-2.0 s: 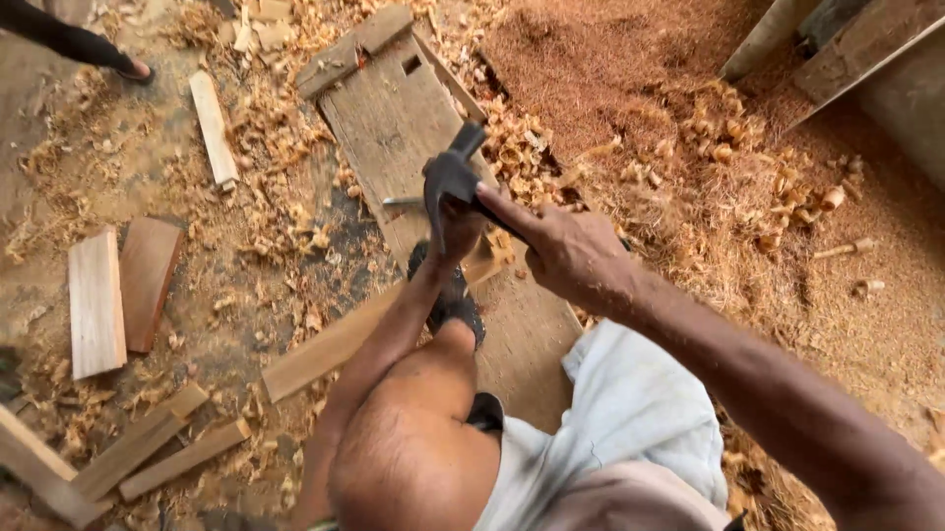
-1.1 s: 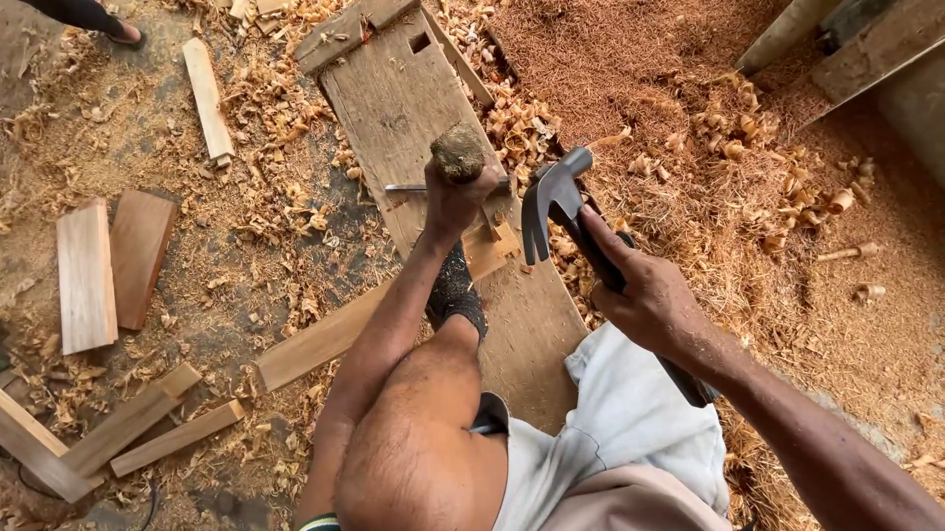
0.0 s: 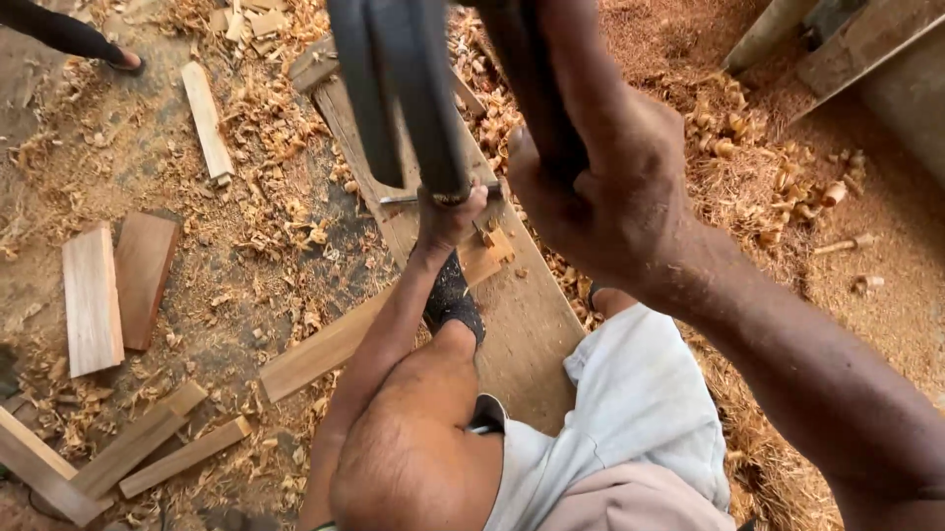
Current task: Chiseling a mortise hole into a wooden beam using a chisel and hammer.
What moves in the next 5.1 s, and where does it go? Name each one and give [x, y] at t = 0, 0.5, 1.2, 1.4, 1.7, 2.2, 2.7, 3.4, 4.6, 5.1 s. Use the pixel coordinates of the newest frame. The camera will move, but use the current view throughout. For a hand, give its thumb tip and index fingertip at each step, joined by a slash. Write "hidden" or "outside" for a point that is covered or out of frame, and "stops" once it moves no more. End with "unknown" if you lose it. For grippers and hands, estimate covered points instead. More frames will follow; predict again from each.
black claw hammer: [524, 81] [556, 261] [589, 384] [586, 389] [595, 386] [597, 390] [607, 397] [607, 397] [600, 387] [596, 373]
wide-blade chisel: [431, 182] [413, 173] [372, 197] [402, 203] [394, 236] [398, 235] [344, 342] [354, 361] [408, 141] [408, 141]
narrow chisel with dark handle: [413, 198] [413, 198] [413, 198] [383, 194] [442, 168] [464, 201] [464, 201] [464, 201] [480, 202] [450, 159]
wooden beam with mortise: [369, 322] [369, 322] [369, 322] [369, 322] [369, 322] [369, 322] [407, 294] [382, 273] [364, 291] [364, 291]
left hand: [479, 190]/[470, 177] [455, 160]/[440, 150] [396, 216]/[374, 199] [425, 210]/[407, 200] [432, 202]/[422, 191] [444, 232]/[440, 195] [379, 342]/[377, 333] [374, 339]/[353, 320] [490, 224]/[478, 196] [471, 169]/[465, 155]
right hand: [582, 152]/[590, 47] [568, 279]/[537, 225] [600, 398]/[575, 361] [601, 408]/[575, 368] [603, 403]/[583, 355] [571, 378]/[573, 355] [531, 259]/[536, 247] [518, 247]/[520, 236] [605, 404]/[581, 359] [597, 381]/[570, 345]

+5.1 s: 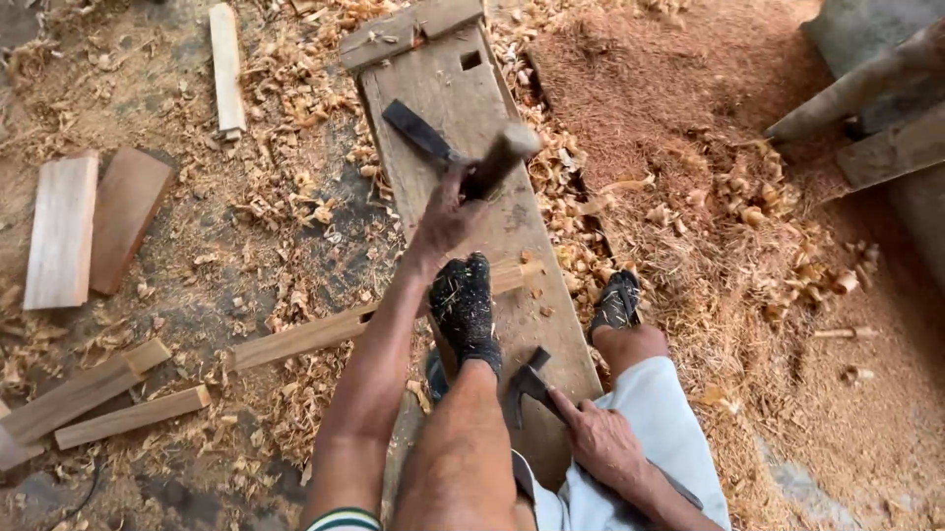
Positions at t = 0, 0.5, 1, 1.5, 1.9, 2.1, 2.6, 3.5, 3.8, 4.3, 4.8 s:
black claw hammer: [579, 425] [581, 423] [581, 423] [581, 423] [581, 423] [581, 423] [606, 399] [560, 241] [620, 208] [559, 237] [618, 293]
narrow chisel with dark handle: [480, 180] [541, 213] [547, 226] [544, 228] [556, 234] [551, 234] [542, 220] [533, 218] [519, 217] [501, 220] [471, 198]
left hand: [499, 196]/[495, 180] [577, 229]/[571, 194] [577, 238]/[572, 212] [583, 242]/[570, 215] [588, 246]/[578, 214] [587, 249]/[578, 216] [570, 225]/[567, 201] [563, 226]/[558, 203] [548, 223]/[541, 204] [531, 221]/[526, 205] [522, 197]/[523, 202]
right hand: [575, 430]/[556, 388] [557, 345]/[562, 331] [546, 298]/[528, 281] [543, 299]/[527, 286] [543, 297]/[533, 291] [546, 306]/[538, 278] [591, 400]/[576, 346] [590, 253]/[553, 199] [623, 248]/[632, 155] [574, 255]/[532, 198] [612, 319]/[608, 246]

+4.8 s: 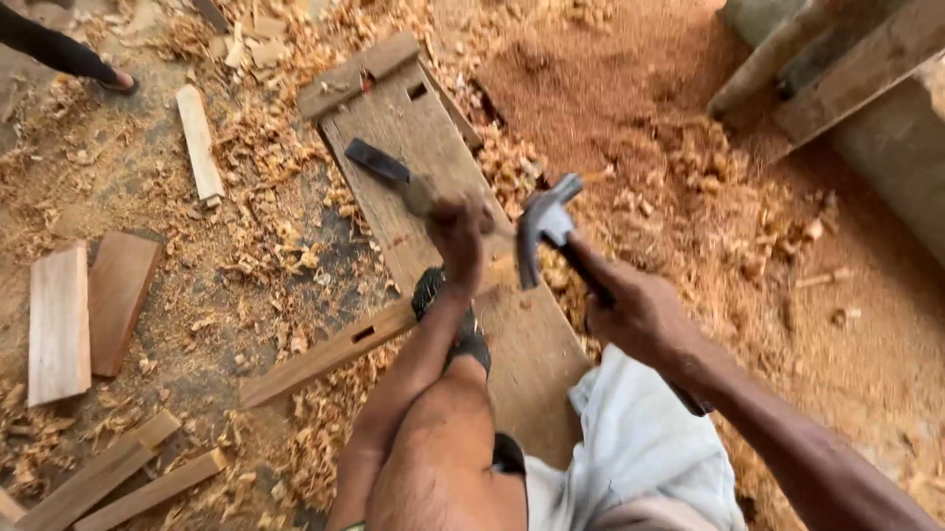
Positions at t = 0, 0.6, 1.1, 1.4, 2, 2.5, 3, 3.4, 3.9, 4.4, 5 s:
black claw hammer: [591, 273] [629, 311] [620, 319] [613, 265] [575, 218] [581, 302] [648, 388] [615, 426] [614, 436] stops
narrow chisel with dark handle: [440, 214] [498, 221] [515, 238] [494, 217] [465, 217] [447, 217] [537, 203] [352, 359] [360, 309] [339, 341] [352, 293]
wooden beam with mortise: [376, 327] [376, 327] [376, 327] [376, 327] [376, 327] [376, 327] [376, 327] [376, 327] [397, 311] [400, 308] [398, 345]
left hand: [488, 203]/[490, 208] [536, 221]/[521, 221] [545, 240]/[533, 220] [522, 219]/[515, 218] [520, 227]/[494, 196] [477, 215]/[458, 203] [573, 211]/[554, 184] [403, 355]/[389, 322] [398, 320]/[401, 293] [384, 334]/[373, 286] [381, 303]/[363, 295]
right hand: [595, 301]/[573, 230] [624, 334]/[622, 261] [604, 332]/[608, 269] [611, 297]/[610, 215] [578, 259]/[555, 189] [582, 321]/[558, 262] [625, 390]/[626, 328] [594, 429]/[572, 392] [551, 297]/[530, 254] [545, 283]/[534, 259] [524, 285]/[517, 264]

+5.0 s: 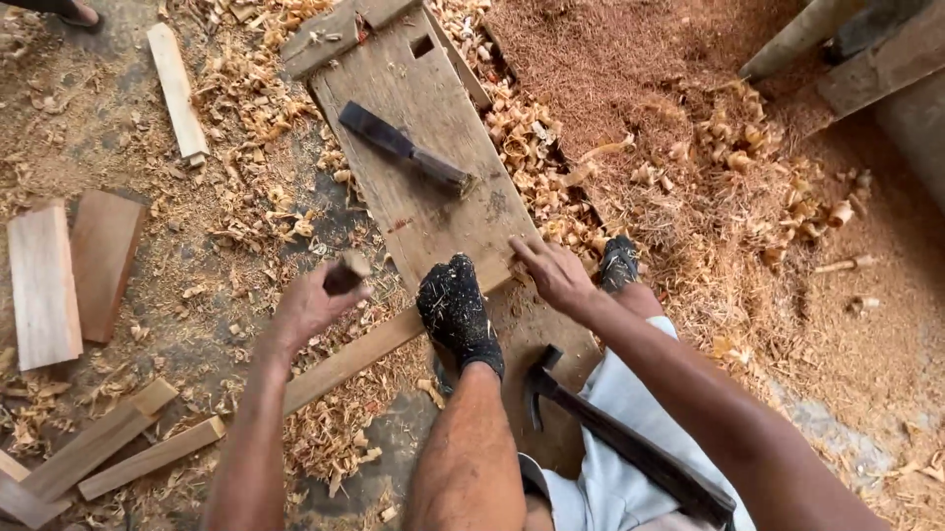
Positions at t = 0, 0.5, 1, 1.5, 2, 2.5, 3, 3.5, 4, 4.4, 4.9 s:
black claw hammer: [608, 431] [586, 409] [586, 399] [582, 398] [579, 395] [660, 312] [574, 250] [575, 298] [638, 321] [641, 326] [641, 335]
narrow chisel with dark handle: [337, 283] [499, 199] [492, 202] [504, 219] [478, 187] [490, 206] [488, 204] [485, 202] [483, 200] [482, 197] [481, 173]
wooden beam with mortise: [387, 338] [367, 334] stops
left hand: [368, 294]/[349, 284] [529, 204]/[518, 189] [539, 203]/[520, 195] [548, 218]/[529, 196] [518, 180]/[506, 171] [524, 204]/[511, 194] [518, 205]/[496, 177] [478, 185]/[485, 170] [520, 194]/[504, 198] [518, 197]/[503, 199] [507, 166]/[502, 175]
right hand: [522, 272]/[514, 249] [594, 412]/[559, 371] [587, 409]/[557, 370] [583, 409]/[556, 368] [581, 410]/[555, 367] [634, 321]/[667, 236] [593, 269]/[555, 187] [578, 306]/[552, 243] [624, 333]/[628, 248] [628, 337]/[631, 250] [627, 343]/[630, 260]

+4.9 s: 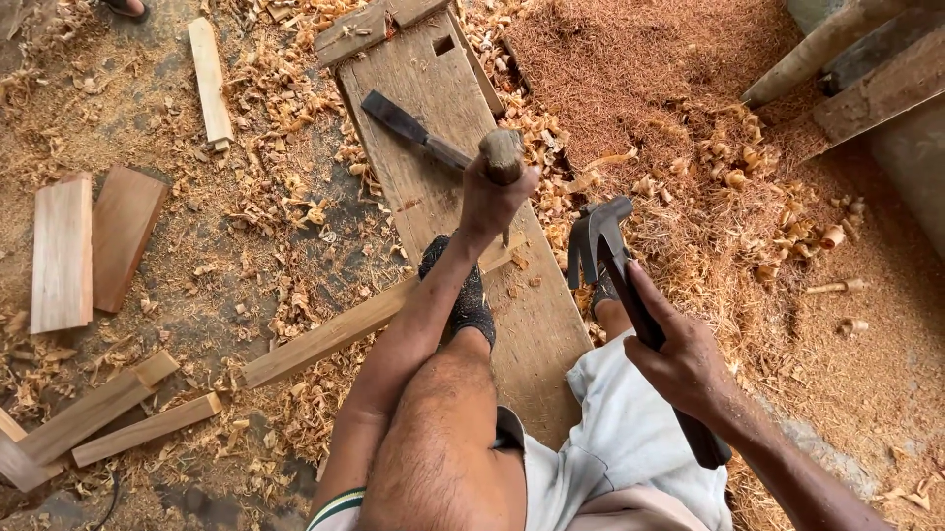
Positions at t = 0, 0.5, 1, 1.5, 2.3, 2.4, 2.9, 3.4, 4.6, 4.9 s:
black claw hammer: [645, 322] [641, 296] [576, 240] [562, 245] [589, 411] [555, 398] [555, 398] [555, 398] [599, 385] [629, 396]
wide-blade chisel: [422, 134] [422, 134] [422, 134] [422, 134] [422, 134] [422, 134] [422, 134] [422, 134] [502, 161] [533, 184]
narrow chisel with dark handle: [502, 174] [499, 190] hidden hidden [388, 268] [363, 295] [423, 264] [482, 220] [455, 218] [455, 218]
left hand: [527, 169]/[522, 177] [526, 185]/[521, 183] [541, 201]/[513, 168] [523, 210]/[513, 198] [439, 264]/[429, 251] [412, 289]/[399, 287] [472, 260]/[469, 246] [535, 226]/[525, 194] [543, 167]/[523, 133] [576, 185]/[564, 174]
right hand: [632, 344]/[640, 264] [633, 333]/[637, 241] [589, 277]/[562, 211] [574, 278]/[530, 223] [578, 388]/[575, 366] [587, 358]/[583, 337] [571, 385]/[561, 350] [598, 422]/[581, 385] [584, 401]/[576, 341] [608, 404]/[624, 342]

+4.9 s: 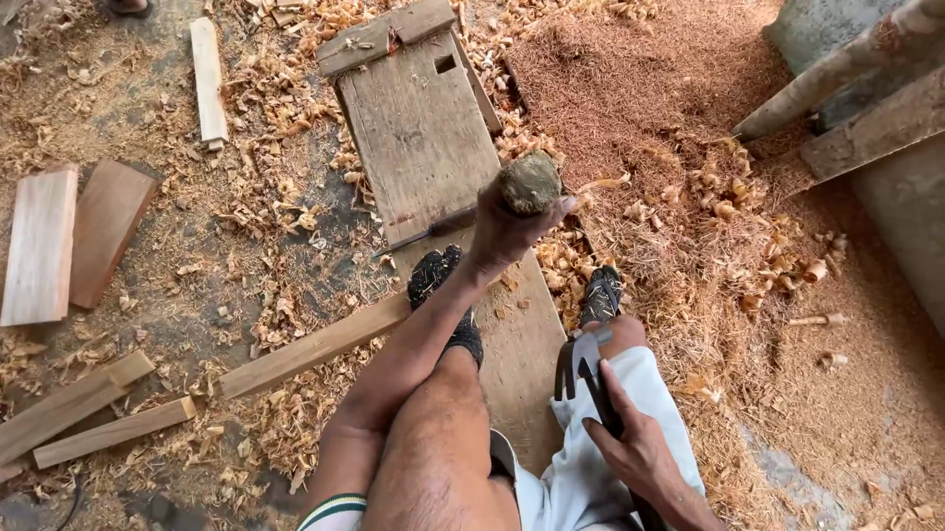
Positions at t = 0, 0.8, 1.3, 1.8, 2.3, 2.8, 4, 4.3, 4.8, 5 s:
black claw hammer: [610, 420] [748, 262] [701, 211] [687, 224] [638, 224] [614, 237] [619, 271] [651, 293] [649, 298] [729, 256]
wide-blade chisel: [524, 199] [511, 209] [500, 203] [493, 202] [487, 207] hidden [480, 184] [504, 195] [512, 189] [514, 197]
left hand: [566, 203]/[556, 191] [545, 218]/[538, 200] [536, 212]/[531, 194] [527, 213]/[530, 194] [542, 219]/[534, 202] [530, 216]/[522, 210] [518, 197]/[515, 188] [540, 204]/[550, 199] [551, 195]/[549, 192] [555, 205]/[549, 188]
right hand: [590, 427]/[608, 364] [667, 280]/[725, 207] [630, 226]/[634, 152] [610, 234]/[605, 172] [583, 257]/[564, 199] [591, 255]/[583, 198] [604, 290]/[587, 225] [631, 311]/[633, 233] [635, 313]/[634, 237] [680, 280]/[710, 186]

